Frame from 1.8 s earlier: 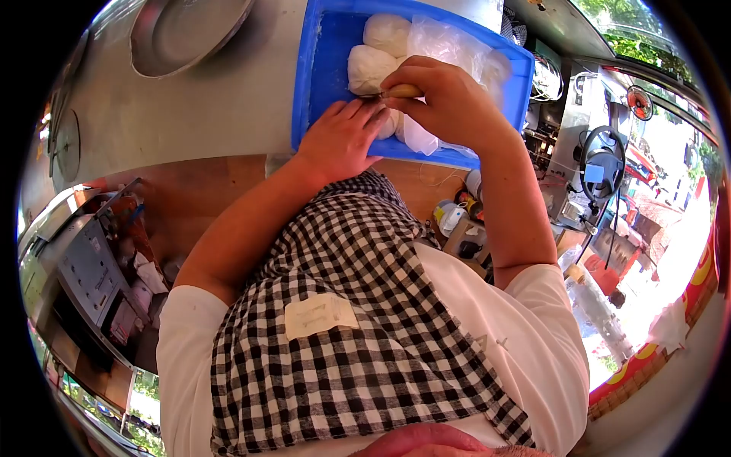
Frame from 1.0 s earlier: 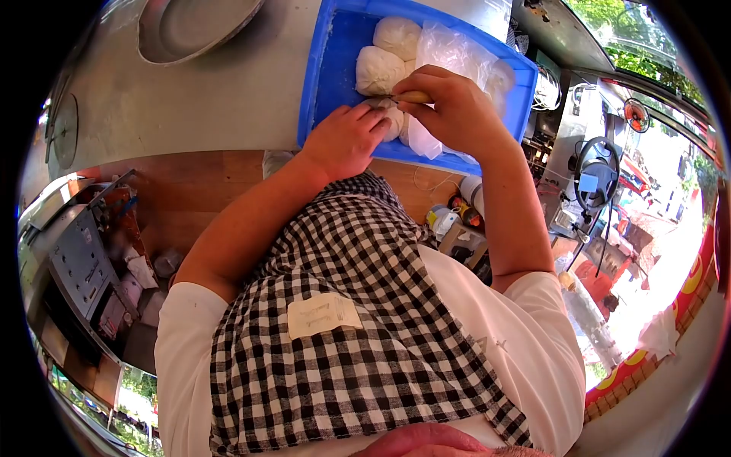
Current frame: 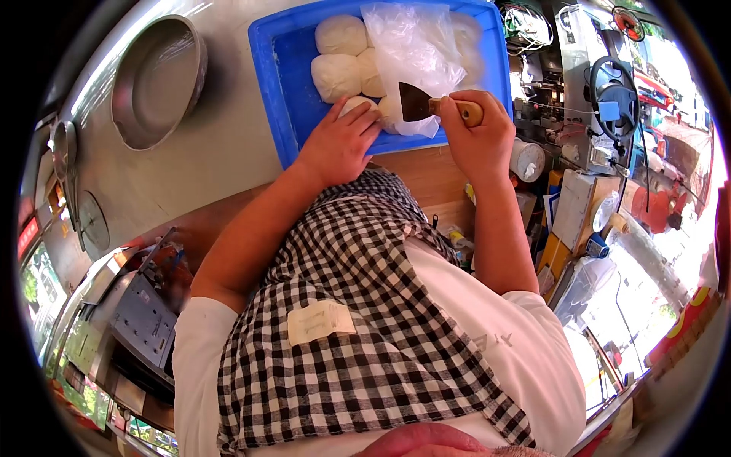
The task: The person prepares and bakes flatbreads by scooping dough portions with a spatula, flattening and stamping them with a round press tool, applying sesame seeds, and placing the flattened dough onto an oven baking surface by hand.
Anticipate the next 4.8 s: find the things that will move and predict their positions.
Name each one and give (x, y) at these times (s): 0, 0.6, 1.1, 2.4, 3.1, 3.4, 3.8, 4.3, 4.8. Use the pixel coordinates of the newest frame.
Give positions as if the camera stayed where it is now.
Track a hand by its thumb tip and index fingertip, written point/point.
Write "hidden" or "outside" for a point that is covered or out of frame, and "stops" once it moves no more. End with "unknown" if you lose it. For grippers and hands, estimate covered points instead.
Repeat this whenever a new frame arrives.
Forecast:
metal spatula with wooden handle: (434, 106) (414, 119) (414, 120) (409, 115) (374, 125) (368, 103) (340, 78) (238, 73) (237, 56)
white dough portion: (359, 113) (360, 115) (360, 117) (354, 119) (336, 126) (293, 118) (159, 95) (168, 80) (174, 74)
left hand: (367, 153)/(380, 123) (364, 152)/(376, 122) (363, 154)/(366, 123) (350, 154)/(343, 114) (358, 137)/(321, 103) (303, 112)/(290, 89) (164, 90)/(155, 74) (167, 87)/(158, 66) (182, 80)/(171, 73)
right hand: (445, 102)/(454, 101) (425, 112)/(433, 112) (427, 114)/(435, 113) (430, 108)/(432, 110) (392, 120)/(395, 118) (409, 102)/(407, 98) (350, 69)/(356, 71) (202, 70)/(217, 68) (201, 49)/(213, 49)

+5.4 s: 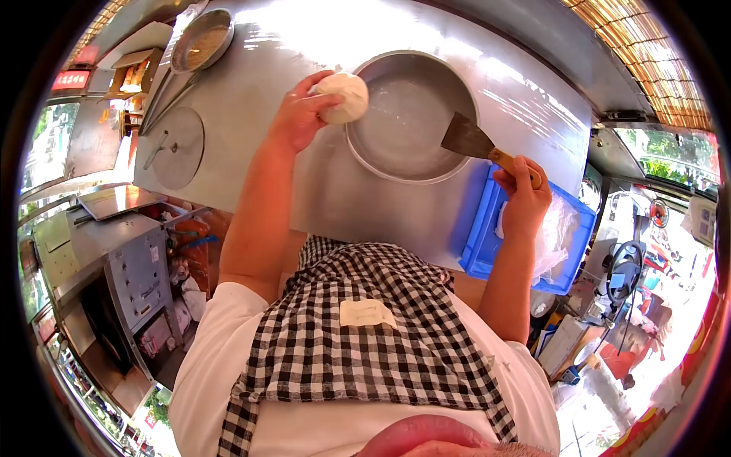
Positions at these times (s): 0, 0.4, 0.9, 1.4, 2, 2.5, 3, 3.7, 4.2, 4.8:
metal spatula with wooden handle: (490, 151) (383, 122) (331, 114) (325, 106) (313, 113) stops
white dough portion: (340, 98) (247, 119) (228, 124) (256, 125) (248, 120) (256, 117) stops
left hand: (338, 95)/(333, 77) (259, 111)/(247, 94) (250, 117)/(241, 94) (268, 128)/(272, 103) (231, 117)/(229, 97) (224, 131)/(224, 113) stops
right hand: (519, 158)/(515, 157) (386, 116)/(391, 117) (319, 102)/(329, 103) (305, 114)/(312, 99) (247, 125)/(255, 99) (231, 131)/(237, 104) (244, 105)/(242, 116) (193, 27)/(193, 36) (209, 31)/(203, 44) (272, 83)/(268, 92)

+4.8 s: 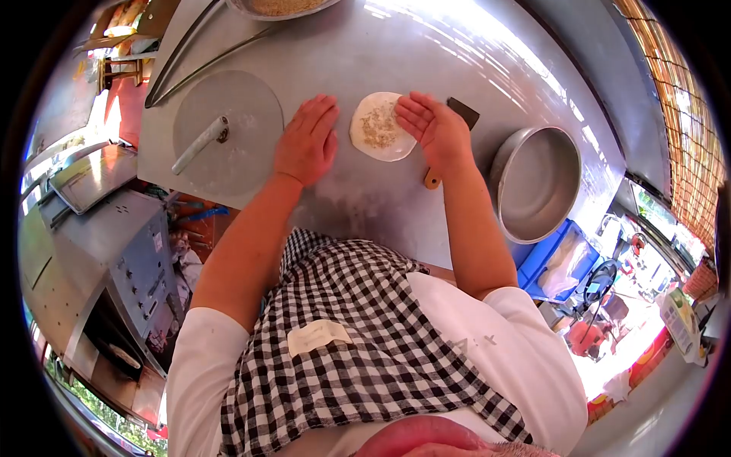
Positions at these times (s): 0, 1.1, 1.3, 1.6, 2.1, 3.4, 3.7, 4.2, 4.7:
left hand: (331, 130)/(337, 108) (413, 130)/(418, 93) (410, 127)/(416, 89) (407, 135)/(425, 104) (408, 182)/(429, 148) (319, 161)/(318, 134) (315, 155)/(317, 131) (314, 151)/(318, 129) (314, 160)/(318, 137)
right hand: (429, 97)/(408, 98) (476, 149)/(449, 145) (483, 162)/(455, 159) (490, 178)/(466, 174) (469, 181)/(447, 177) (338, 143)/(356, 100) (325, 143)/(339, 100) (372, 118)/(351, 120) (358, 136)/(339, 137)

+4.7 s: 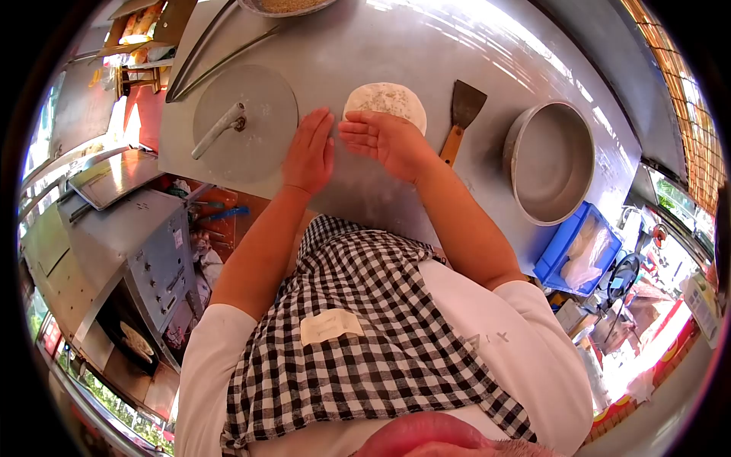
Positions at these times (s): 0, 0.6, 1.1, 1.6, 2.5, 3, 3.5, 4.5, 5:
metal spatula with wooden handle: (459, 123) (459, 123) (459, 123) (459, 123) (485, 122) (498, 121) (502, 129) (498, 122) (498, 122)
round metal press with T-handle: (242, 122) (242, 122) (242, 122) (242, 122) (244, 124) (283, 110) (395, 135) (386, 122) (382, 118)
left hand: (328, 143)/(330, 120) (328, 140)/(331, 116) (332, 140)/(336, 117) (333, 140)/(336, 118) (230, 127)/(217, 113) (262, 113)/(256, 99) (395, 135)/(402, 121) (380, 120)/(385, 77) (381, 119)/(380, 73)
right hand: (368, 116)/(351, 119) (454, 75)/(444, 74) (545, 145)/(543, 146) (479, 110)/(461, 108) (469, 135)/(480, 112) (472, 146)/(486, 124) (457, 162)/(479, 137) (399, 110)/(407, 80) (394, 108)/(404, 78)

